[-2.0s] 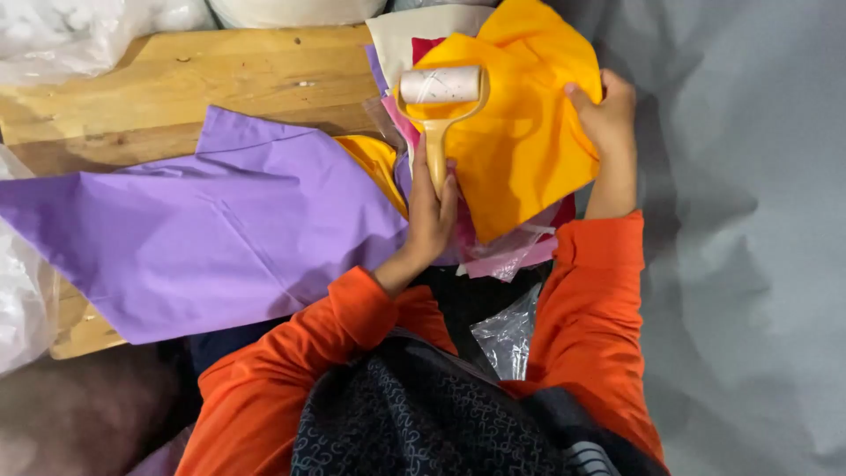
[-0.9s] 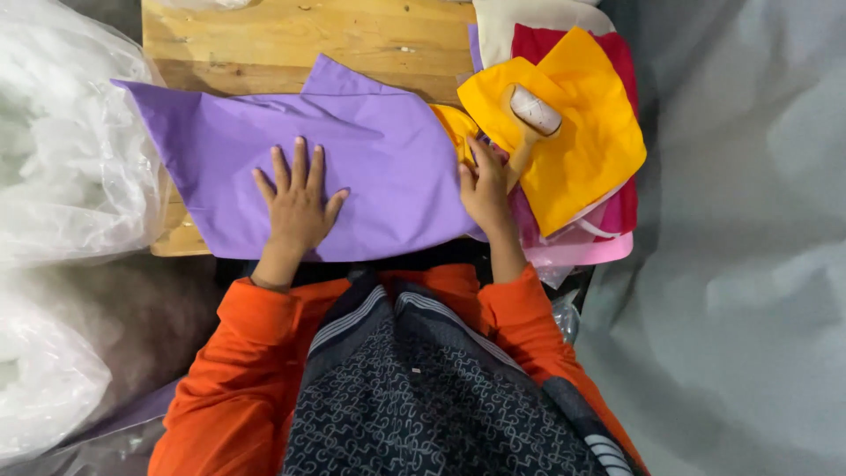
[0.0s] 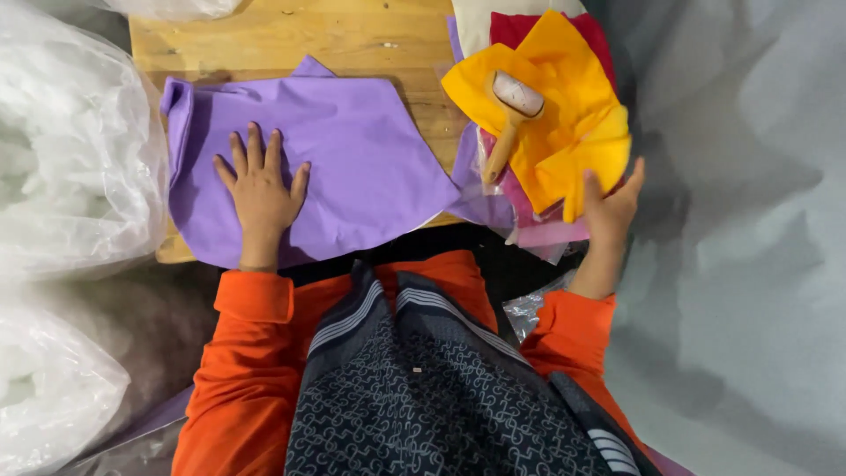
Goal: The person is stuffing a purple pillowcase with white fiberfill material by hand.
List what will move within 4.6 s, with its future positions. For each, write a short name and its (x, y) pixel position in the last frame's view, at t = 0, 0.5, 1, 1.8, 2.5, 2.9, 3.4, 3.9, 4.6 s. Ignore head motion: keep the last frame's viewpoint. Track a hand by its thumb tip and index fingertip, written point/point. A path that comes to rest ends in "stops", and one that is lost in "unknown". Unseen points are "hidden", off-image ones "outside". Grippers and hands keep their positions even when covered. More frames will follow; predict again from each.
purple pillowcase: (311, 165) (306, 166) (302, 166) (360, 207) (339, 258) (360, 234) (329, 134) (332, 134) (319, 142)
left hand: (308, 167)/(276, 134) (412, 235)/(410, 224) (405, 230)/(406, 228) (230, 218)/(222, 214) (264, 251)/(290, 236) (246, 222)/(271, 203) (206, 156)/(228, 133) (204, 181)/(221, 153) (278, 177)/(177, 142)
right hand: (589, 167)/(646, 158) (428, 209)/(432, 185) (420, 228)/(419, 229) (489, 219)/(496, 211) (481, 241)/(473, 221) (476, 214)/(472, 194) (493, 129)/(476, 119) (473, 124)/(457, 120) (417, 173)/(401, 156)

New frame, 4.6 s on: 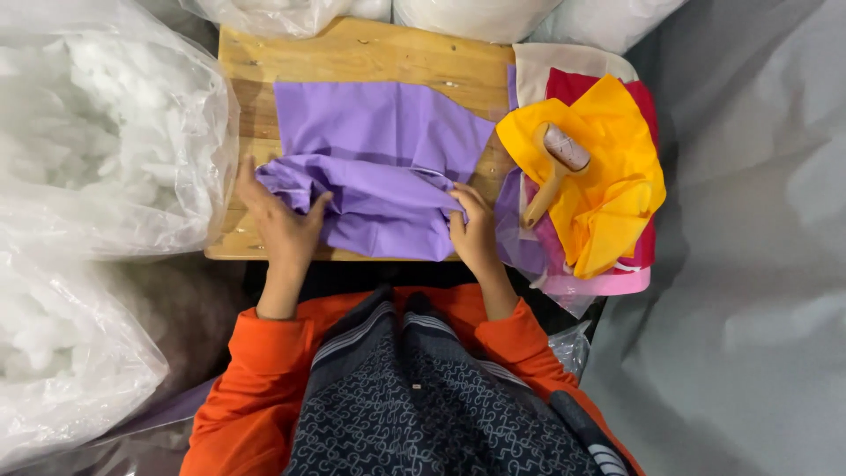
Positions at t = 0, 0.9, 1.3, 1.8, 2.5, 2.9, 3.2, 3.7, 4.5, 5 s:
purple pillowcase: (377, 172) (391, 176) (381, 162) (383, 185) (348, 106) (378, 77) (370, 70) (373, 90) (356, 99) (361, 89)
left hand: (329, 195)/(247, 152) (266, 168)/(241, 125) (239, 140)/(249, 116) (280, 159)/(277, 126) (209, 65)/(181, 3) (285, 71)/(258, 30) (294, 60)/(272, 48) (304, 77)/(309, 66) (266, 83)/(282, 42) (278, 58)/(292, 39)
right hand: (458, 210)/(446, 191) (513, 170)/(529, 123) (501, 156)/(505, 123) (483, 160)/(463, 142) (497, 71)/(463, 32) (478, 63)/(485, 27) (451, 54)/(451, 52) (408, 168)/(399, 66) (419, 154)/(413, 104) (406, 118)/(385, 76)

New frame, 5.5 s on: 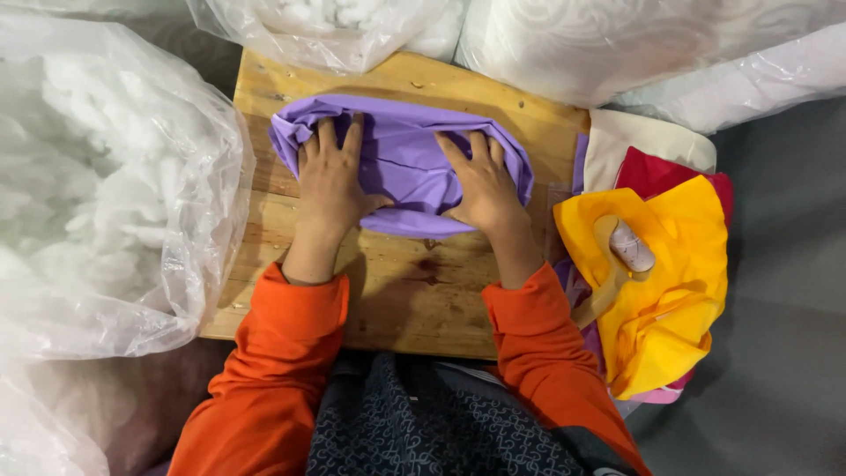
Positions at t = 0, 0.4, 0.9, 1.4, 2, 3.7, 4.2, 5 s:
purple pillowcase: (400, 165) (395, 162) (374, 173) (376, 167) (376, 167) (390, 160) (360, 160) (331, 165)
handful of white fiberfill: hidden hidden hidden hidden (399, 169) (403, 152) hidden hidden
left hand: (385, 210)/(357, 119) (385, 200)/(361, 126) (363, 129)/(360, 120) (379, 146)/(354, 108) (415, 176)/(405, 152) (364, 150)/(355, 148) (350, 136)/(346, 139) (387, 201)/(322, 65)
right hand: (448, 219)/(443, 137) (446, 207)/(431, 150) unknown

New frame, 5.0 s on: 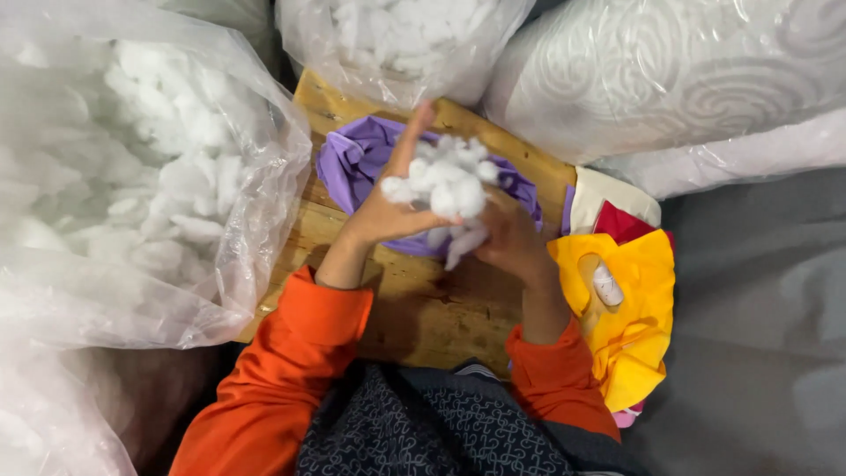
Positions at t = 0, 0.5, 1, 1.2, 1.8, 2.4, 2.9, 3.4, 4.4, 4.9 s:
purple pillowcase: (416, 185) (447, 200) (458, 185) (458, 185) (457, 196) (475, 187) (456, 193) (425, 187) (447, 219) (454, 219)
handful of white fiberfill: (443, 182) (448, 183) (449, 183) (441, 174) (439, 170) (475, 189) (456, 185) (434, 189) (445, 224) (471, 220)
left hand: (463, 222)/(425, 102) (387, 178)/(396, 157) (438, 229)/(459, 144) (424, 203)/(441, 151) (410, 177)/(423, 151) (415, 146)/(410, 144) (403, 139)/(406, 132) (469, 237)/(476, 224) (422, 230)/(424, 232) (431, 234)/(449, 216)
right hand: (463, 243)/(462, 199) (519, 221)/(501, 194) (456, 184)/(457, 156) (444, 172)/(452, 142) (454, 223)/(456, 187) (404, 173)/(404, 174) (449, 209)/(432, 192) (577, 212)/(563, 206) (468, 241)/(461, 229) (479, 250)/(467, 246)

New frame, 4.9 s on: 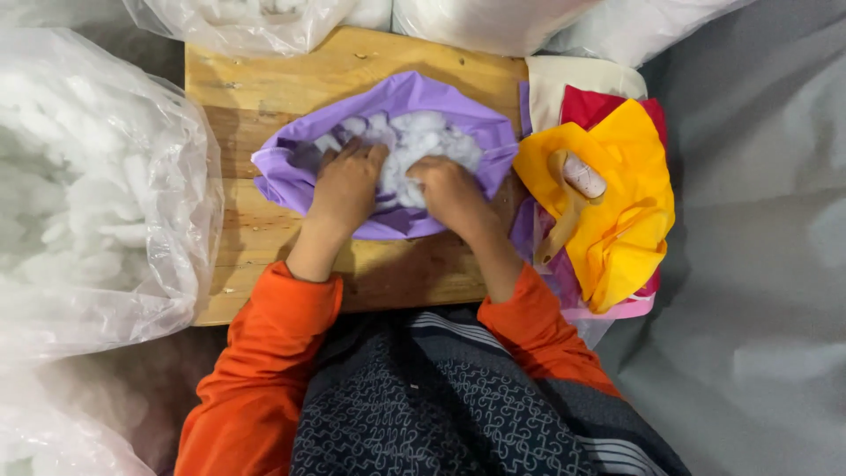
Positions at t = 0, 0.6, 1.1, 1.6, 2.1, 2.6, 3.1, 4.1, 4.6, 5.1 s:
purple pillowcase: (386, 156) (391, 170) (391, 170) (395, 174) (383, 165) (380, 162) (376, 159) (376, 161) (405, 194) (409, 189)
handful of white fiberfill: (403, 152) (398, 166) (398, 166) (398, 166) (391, 162) (388, 158) (388, 155) (388, 157) (406, 191) (399, 188)
left hand: (368, 179)/(381, 155) (378, 225)/(390, 202) (313, 261)/(292, 239) (306, 257)/(283, 239) (305, 252)/(280, 233) (304, 257)/(277, 236) (252, 297)/(219, 303) (219, 286)/(184, 303) (234, 274)/(200, 304) (255, 297)/(199, 338)
right hand: (420, 181)/(407, 181) (453, 203)/(435, 191) (444, 288)/(432, 275) (435, 216)/(416, 203) (423, 212)/(397, 199) (422, 211)/(394, 194) (428, 206)/(389, 186) (425, 213)/(392, 190) (433, 234)/(417, 209) (420, 214)/(405, 181)

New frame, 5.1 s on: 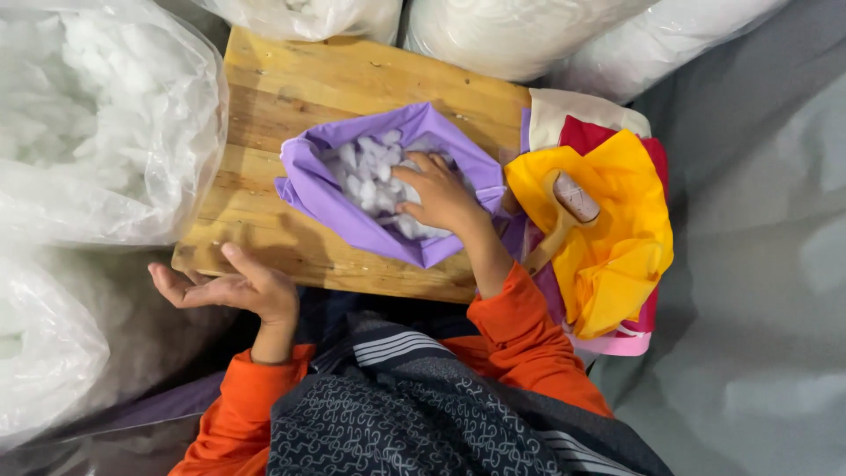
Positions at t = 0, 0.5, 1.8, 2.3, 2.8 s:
small clear plastic bag of fiberfill: (304, 17) (304, 17) (304, 17) outside outside
handful of white fiberfill: (383, 178) (393, 184) (400, 192) (390, 166) (388, 172)
left hand: (220, 245)/(157, 271) (361, 194)/(363, 185) (352, 180)/(367, 168) outside (321, 32)/(315, 24)
right hand: (401, 208)/(391, 174) (418, 193)/(407, 175) (386, 215)/(374, 201) (389, 204)/(377, 187) (383, 204)/(371, 185)

